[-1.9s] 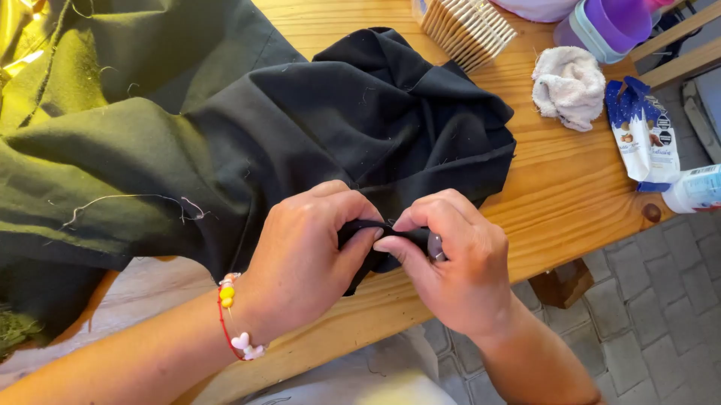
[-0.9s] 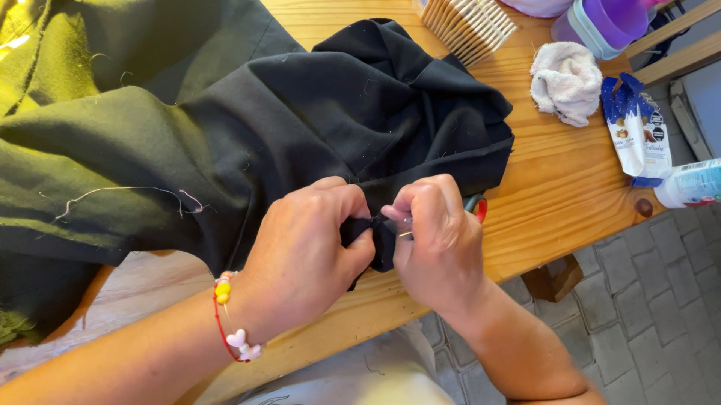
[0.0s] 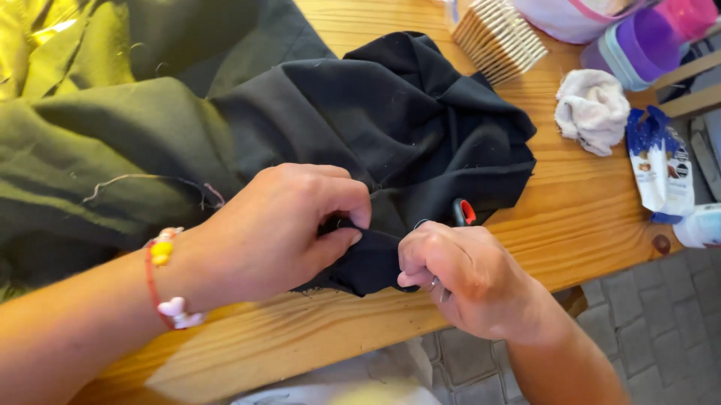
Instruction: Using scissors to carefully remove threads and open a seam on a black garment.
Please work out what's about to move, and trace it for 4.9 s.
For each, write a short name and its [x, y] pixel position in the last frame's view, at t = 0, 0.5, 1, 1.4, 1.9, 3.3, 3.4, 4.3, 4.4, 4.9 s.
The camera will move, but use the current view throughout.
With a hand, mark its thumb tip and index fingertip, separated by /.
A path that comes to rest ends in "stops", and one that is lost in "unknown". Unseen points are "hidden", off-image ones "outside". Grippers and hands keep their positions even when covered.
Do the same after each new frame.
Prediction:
scissors with red and black handles: [455, 242] [453, 244] [458, 244] [455, 249] [470, 261] [455, 275] [457, 276] [474, 266] [491, 254] [471, 261]
left hand: [348, 234]/[346, 239] [394, 267]/[380, 270] [364, 246]/[351, 265] [386, 256]/[384, 259] [359, 242]/[348, 248] [389, 255]/[400, 246] [398, 259]/[400, 261] [415, 247]/[417, 256] [408, 242]/[414, 251] [401, 240]/[402, 250]
right hand: [424, 254]/[423, 276] [418, 282]/[408, 286] [426, 261]/[408, 276] [412, 270]/[413, 279] [415, 284]/[418, 282] [426, 240]/[421, 248] [428, 240]/[423, 250] [433, 234]/[435, 244] [446, 228]/[448, 240] [404, 253]/[428, 240]

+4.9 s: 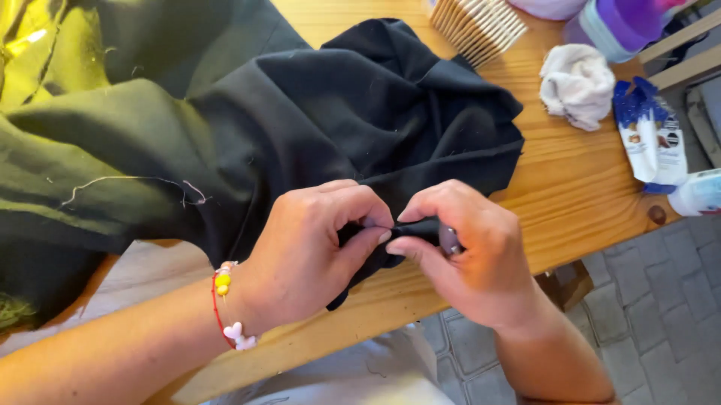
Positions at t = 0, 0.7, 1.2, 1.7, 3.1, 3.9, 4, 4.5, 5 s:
black garment: [309, 130] [306, 134] [306, 133] [304, 137] [306, 130] [304, 140] stops
scissors with red and black handles: [453, 243] [433, 243] [426, 245] [428, 239] [440, 232] [430, 230] [431, 231] [434, 232] [426, 229]
left hand: [381, 226]/[383, 236] [344, 205]/[346, 213] [376, 222]/[375, 233] [363, 218]/[364, 228] [367, 238]/[359, 231] [315, 226]/[323, 229] [310, 227]/[302, 231] [333, 235]/[317, 239] [315, 220]/[290, 234]
right hand: [387, 240]/[409, 224] [387, 233]/[391, 230] [384, 236]/[390, 228] [383, 233]/[389, 227] [407, 223]/[402, 220] [388, 226]/[391, 219] [388, 224]/[393, 223] [393, 223]/[397, 224] [387, 221]/[395, 226]

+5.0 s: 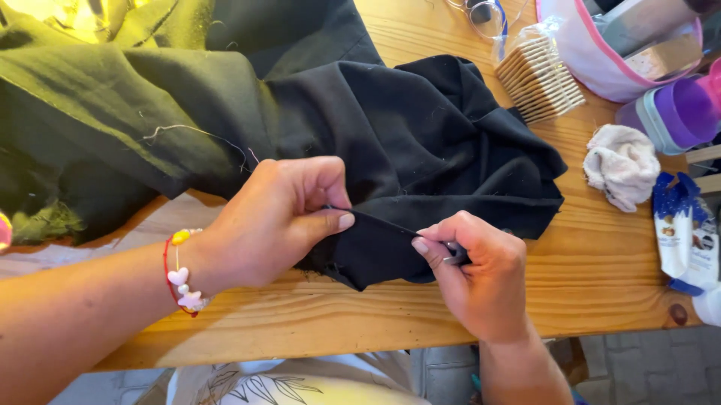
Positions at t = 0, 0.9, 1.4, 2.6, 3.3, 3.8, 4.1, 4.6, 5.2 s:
black garment: [360, 142] [365, 142] [343, 138] [346, 133] stops
scissors with red and black handles: [455, 255] [469, 248] [475, 195] [480, 199] [474, 201] stops
left hand: [353, 217]/[329, 223] [371, 247]/[360, 252] [352, 225]/[346, 233] [338, 220]/[339, 237] [363, 241]/[360, 242] [348, 242]/[349, 250] [353, 221]/[359, 228] [360, 231]/[351, 241] [343, 227]/[372, 225]
right hand: [419, 239]/[426, 245] [406, 255]/[401, 257] [382, 225]/[385, 223] [395, 235]/[399, 241] [390, 234]/[401, 247] [389, 230]/[405, 245] [388, 229]/[403, 246] [385, 229]/[404, 243] [386, 227]/[406, 240]

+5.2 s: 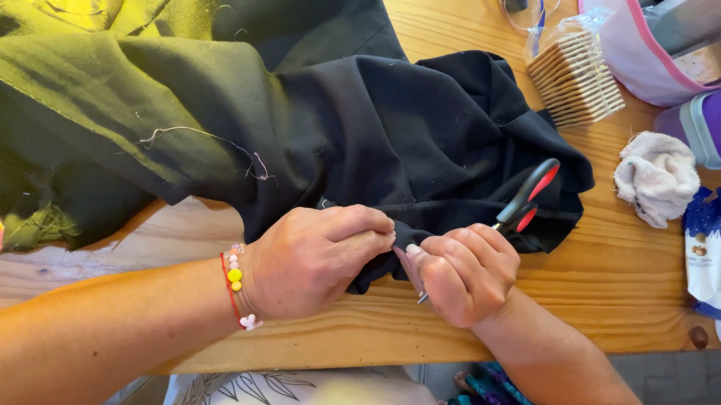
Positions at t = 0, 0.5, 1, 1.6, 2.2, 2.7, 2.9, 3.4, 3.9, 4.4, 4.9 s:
scissors with red and black handles: [501, 225] [490, 226] [492, 226] [504, 207] [499, 213] [496, 221] [506, 216] [513, 206] [508, 206] [521, 222] [473, 217]
left hand: [356, 245]/[388, 243] [385, 253]/[389, 272] [388, 288]/[343, 300] [309, 138]/[242, 164] [373, 227]/[383, 239] [388, 234]/[386, 244] [359, 215]/[368, 220] [325, 198]/[337, 207] [339, 186]/[339, 205] [376, 200]/[376, 199] [373, 197]/[380, 205]
right hand: [403, 247]/[423, 261] [421, 239]/[437, 274] [413, 227]/[405, 226] [424, 222]/[422, 216] [425, 216]/[418, 212] [390, 253]/[404, 220] [428, 210]/[425, 213] [443, 190]/[441, 198] [437, 195]/[438, 202] [435, 195]/[435, 174] [388, 206]/[388, 203]

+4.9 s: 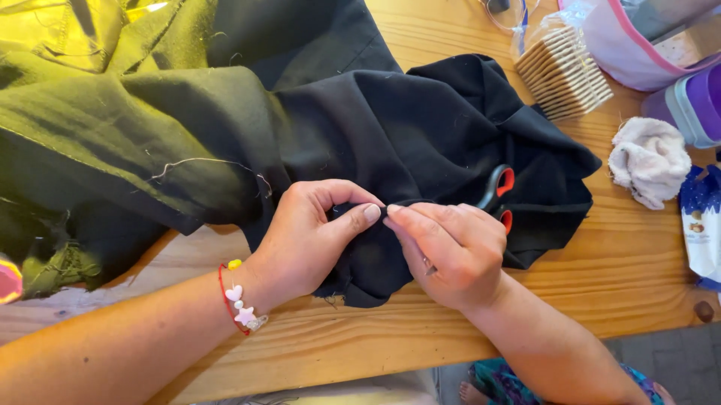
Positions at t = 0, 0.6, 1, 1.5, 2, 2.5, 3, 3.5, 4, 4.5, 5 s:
scissors with red and black handles: [479, 219] [470, 212] [477, 219] [489, 220] [485, 225] [473, 220] [467, 199] [466, 225] [493, 232] [481, 230] [473, 230]
left hand: [378, 207]/[385, 215] [372, 224]/[385, 218] [374, 222]/[386, 223] [380, 230]/[389, 235] [378, 231]/[387, 236] [383, 235]/[385, 237] [395, 270]/[404, 257] [373, 262]/[375, 272] [370, 235]/[375, 233] [390, 250]/[380, 236] [354, 219]/[351, 232]
right hand: [395, 215]/[394, 213] [409, 207]/[404, 219] [393, 219]/[392, 213] [406, 218]/[408, 216] [385, 246]/[401, 210] [391, 229]/[402, 237] [386, 228]/[378, 218] [390, 259]/[403, 271] [388, 244]/[395, 233] [396, 244]/[399, 233] [395, 242]/[388, 227]

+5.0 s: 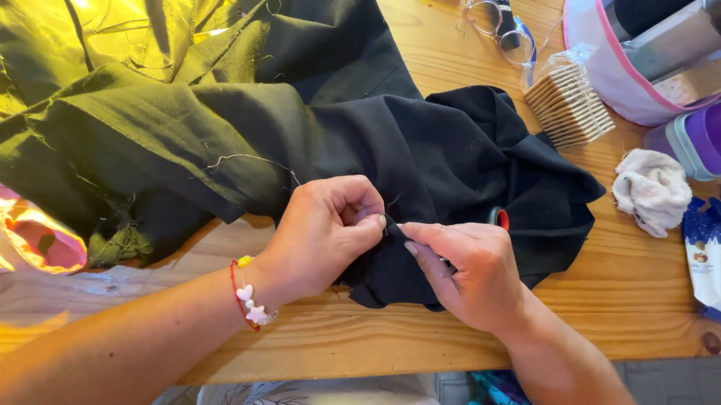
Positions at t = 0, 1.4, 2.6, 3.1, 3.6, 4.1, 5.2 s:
left hand: [374, 222]/[372, 233] [399, 238]/[403, 237] [391, 236]/[394, 241] [405, 240]/[390, 251] [399, 240]/[383, 250] [400, 246]/[393, 250] [420, 251]/[400, 219]
right hand: [411, 245]/[404, 230] [414, 238]/[417, 230] [409, 233]/[413, 237] [423, 233]/[417, 244] [403, 238]/[416, 249] [416, 231]/[417, 249] [425, 241]/[412, 232]

